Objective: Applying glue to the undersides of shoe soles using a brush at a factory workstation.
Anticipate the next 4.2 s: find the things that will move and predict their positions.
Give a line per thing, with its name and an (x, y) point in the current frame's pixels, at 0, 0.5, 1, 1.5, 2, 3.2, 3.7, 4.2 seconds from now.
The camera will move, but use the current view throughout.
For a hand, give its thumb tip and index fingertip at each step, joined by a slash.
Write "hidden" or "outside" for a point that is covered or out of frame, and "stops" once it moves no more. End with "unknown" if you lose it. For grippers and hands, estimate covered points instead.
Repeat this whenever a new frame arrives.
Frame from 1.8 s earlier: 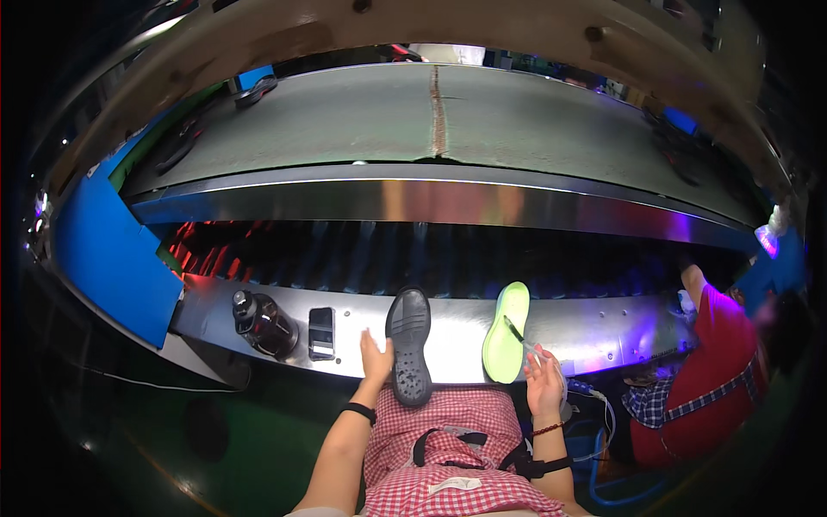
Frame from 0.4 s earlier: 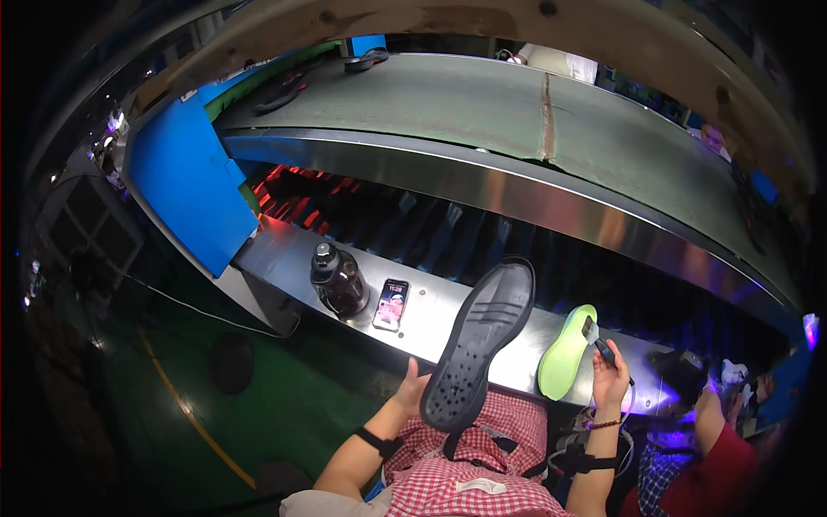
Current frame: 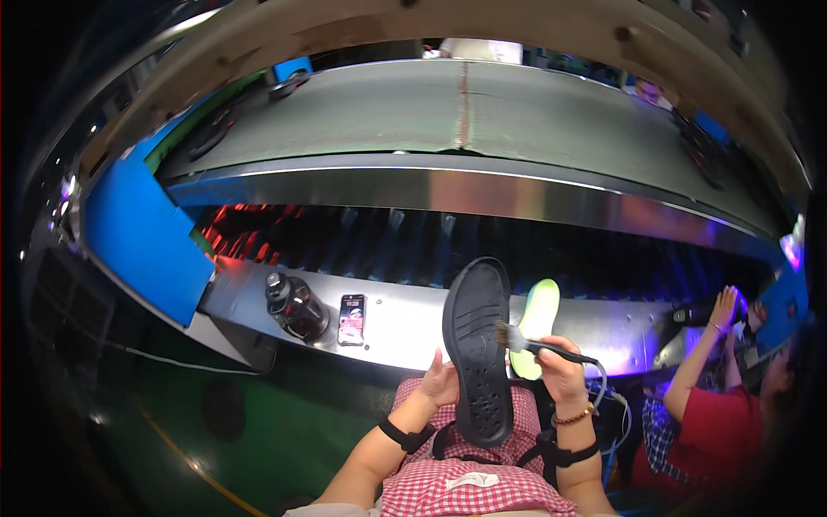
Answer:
black shoe sole with red accent: (479, 352) (484, 361) (480, 355) (445, 337) (474, 352) (455, 330) (418, 316) (402, 311)
glue brush with feed tube: (543, 346) (522, 330) (499, 314) (496, 407) (517, 359) (510, 392) (506, 399) (521, 386)
left hand: (438, 347)/(491, 344) (428, 338)/(492, 336) (429, 337)/(478, 325) (395, 324)/(450, 315) (415, 334)/(469, 323) (392, 325)/(468, 305) (354, 330)/(426, 286) (332, 324)/(405, 280)
right hand: (542, 355)/(542, 337) (517, 336)/(513, 321) (488, 317)/(486, 304) (489, 414)/(481, 402) (495, 366)/(488, 348) (495, 400)/(487, 383) (497, 407)/(490, 394) (508, 401)/(503, 384)

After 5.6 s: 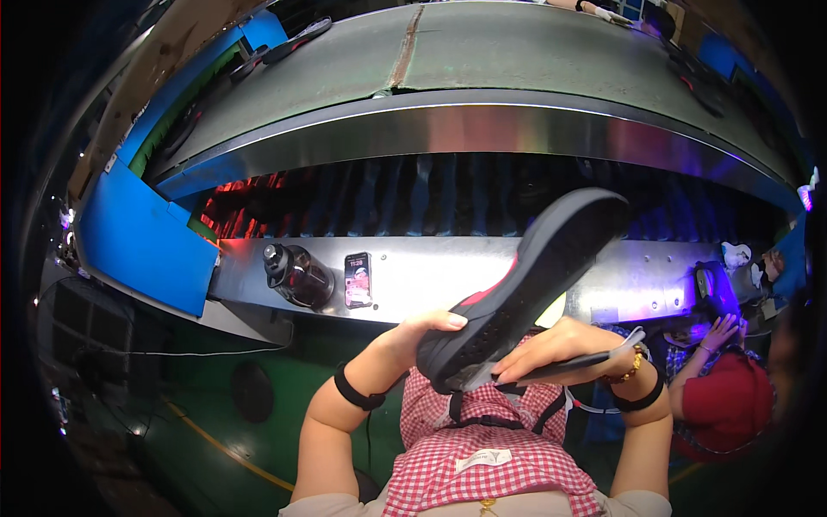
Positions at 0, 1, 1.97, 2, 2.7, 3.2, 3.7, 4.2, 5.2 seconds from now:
black shoe sole with red accent: (517, 295) (485, 322) (464, 320) (466, 320) (423, 296) (413, 297) (389, 294) (381, 292) (452, 229)
glue brush with feed tube: (540, 370) (564, 371) (519, 324) (520, 324) (507, 381) (507, 361) (512, 375) (531, 349) (508, 377)
left hand: (462, 326)/(501, 315) (396, 319)/(427, 321) (409, 281)/(465, 269) (411, 283)/(468, 271) (352, 289)/(417, 257) (335, 300)/(412, 252) (310, 315)/(363, 236) (297, 318)/(379, 235) (383, 304)/(465, 270)
right hand: (531, 386)/(512, 379) (558, 379)/(541, 370) (507, 335)/(501, 323) (507, 334)/(500, 325) (497, 381)/(490, 373) (487, 377)/(480, 359) (500, 388)/(490, 376) (518, 368)/(510, 351) (496, 393)/(485, 376)

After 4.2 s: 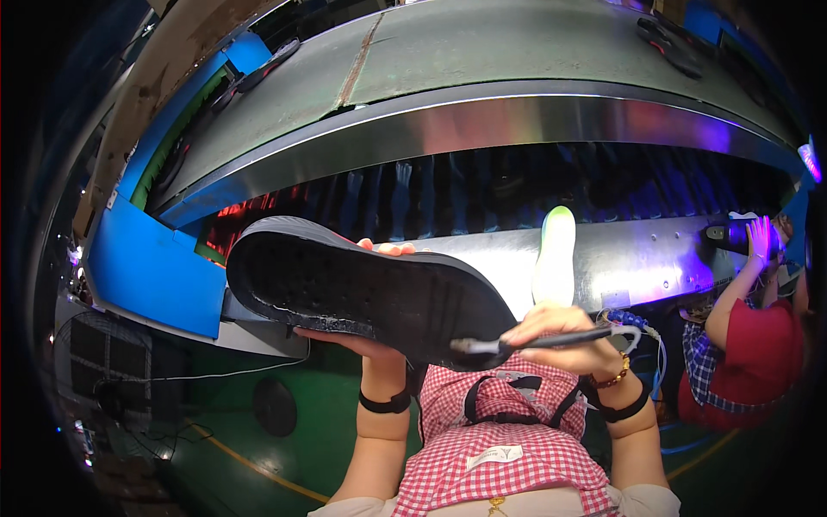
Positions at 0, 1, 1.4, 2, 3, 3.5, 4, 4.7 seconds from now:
black shoe sole with red accent: (372, 297) (438, 228) (495, 240) (519, 296) (494, 334) (480, 327) (493, 294) (469, 279)
glue brush with feed tube: (532, 341) (511, 372) (526, 386) (535, 391) (565, 354) (586, 323) (528, 323) (479, 345)
left hand: (294, 330)/(365, 242) (379, 309)/(459, 267) (406, 312)/(466, 284) (462, 305)/(494, 306) (462, 325)/(491, 332) (440, 325)/(473, 328) (447, 302)/(484, 299) (433, 301)/(465, 294)
right hand: (521, 362)/(511, 345) (500, 389)/(487, 372) (525, 408)/(506, 395) (529, 400)/(511, 395) (564, 366)/(540, 366) (585, 336)/(559, 333) (524, 331)/(511, 319) (469, 362)/(474, 327)

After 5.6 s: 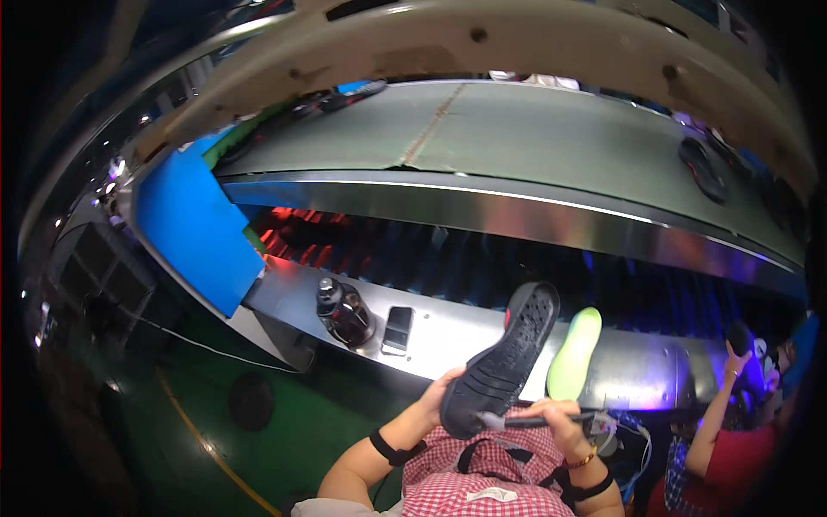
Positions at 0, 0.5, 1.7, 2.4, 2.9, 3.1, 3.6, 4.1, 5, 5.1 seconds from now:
black shoe sole with red accent: (504, 359) (507, 364) (276, 145) (276, 145) (276, 145) (276, 145) (276, 145) (276, 145) (269, 150) (265, 153)
glue brush with feed tube: (530, 420) (554, 391) (607, 373) (595, 373) (589, 376) (593, 362) (582, 289) hidden hidden hidden
left hand: (462, 365)/(496, 371) (457, 377)/(493, 379) (482, 187)/(476, 173) (477, 187)/(475, 177) (480, 188)/(478, 178) (477, 185)/(475, 175) (314, 161)/(284, 161) (276, 165)/(239, 170) (271, 163)/(243, 161) (271, 163)/(243, 158)
right hand: (544, 411)/(519, 413) (583, 383)/(556, 384) (605, 383)/(601, 367) (617, 382)/(591, 376) (612, 376)/(594, 363) (610, 347)/(604, 330) (596, 288)/(616, 249) (598, 275)/(612, 223) stops

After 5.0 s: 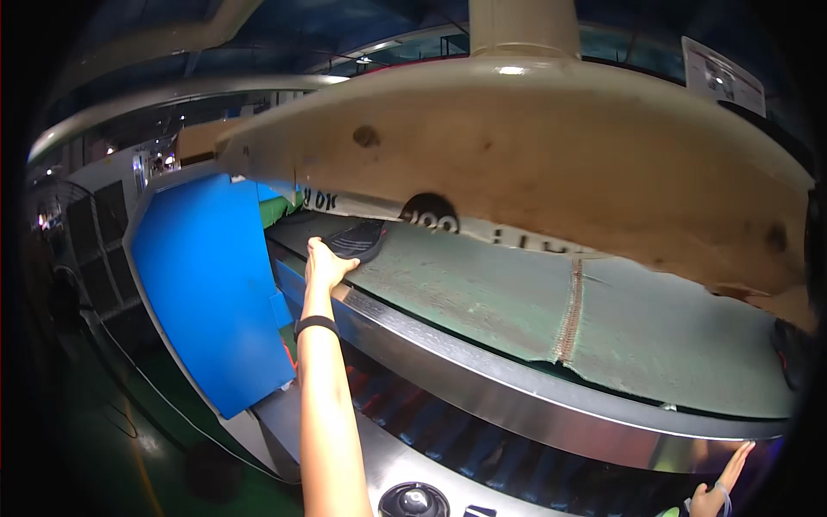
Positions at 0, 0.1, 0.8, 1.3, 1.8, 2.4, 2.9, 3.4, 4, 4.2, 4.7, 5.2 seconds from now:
black shoe sole with red accent: (355, 242) (351, 244) (548, 391) (706, 457) (701, 452) (707, 455) (701, 452) (699, 454) (706, 454) (700, 453) (705, 452) (698, 450)
left hand: (356, 264)/(316, 240) (358, 266)/(318, 239) (544, 494)/(447, 455) outside/(672, 508) outside/(654, 503) outside outside/(670, 516) outside outside outside outside/(661, 508) outside/(653, 506)

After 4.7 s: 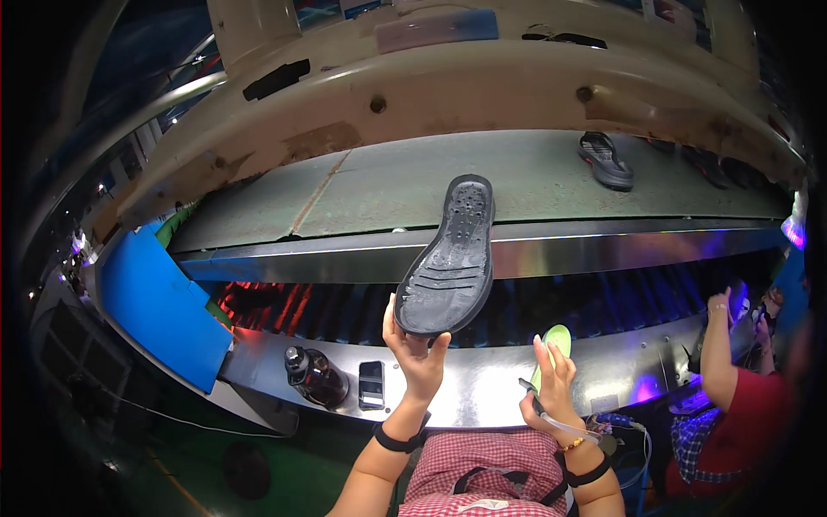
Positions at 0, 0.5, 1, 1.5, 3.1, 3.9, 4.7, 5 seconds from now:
black shoe sole with red accent: (450, 258) (450, 259) (448, 258) (452, 257) (415, 318) (470, 344) (496, 346) (499, 349)
glue brush with feed tube: (532, 397) (537, 401) (542, 405) (565, 384) (543, 394) stops
left hand: (452, 336)/(391, 304) (453, 335)/(383, 304) (447, 334)/(386, 301) (435, 337)/(386, 297) (365, 365)/(422, 335) (427, 423)/(453, 385) (455, 436)/(468, 386) (459, 435)/(473, 389)

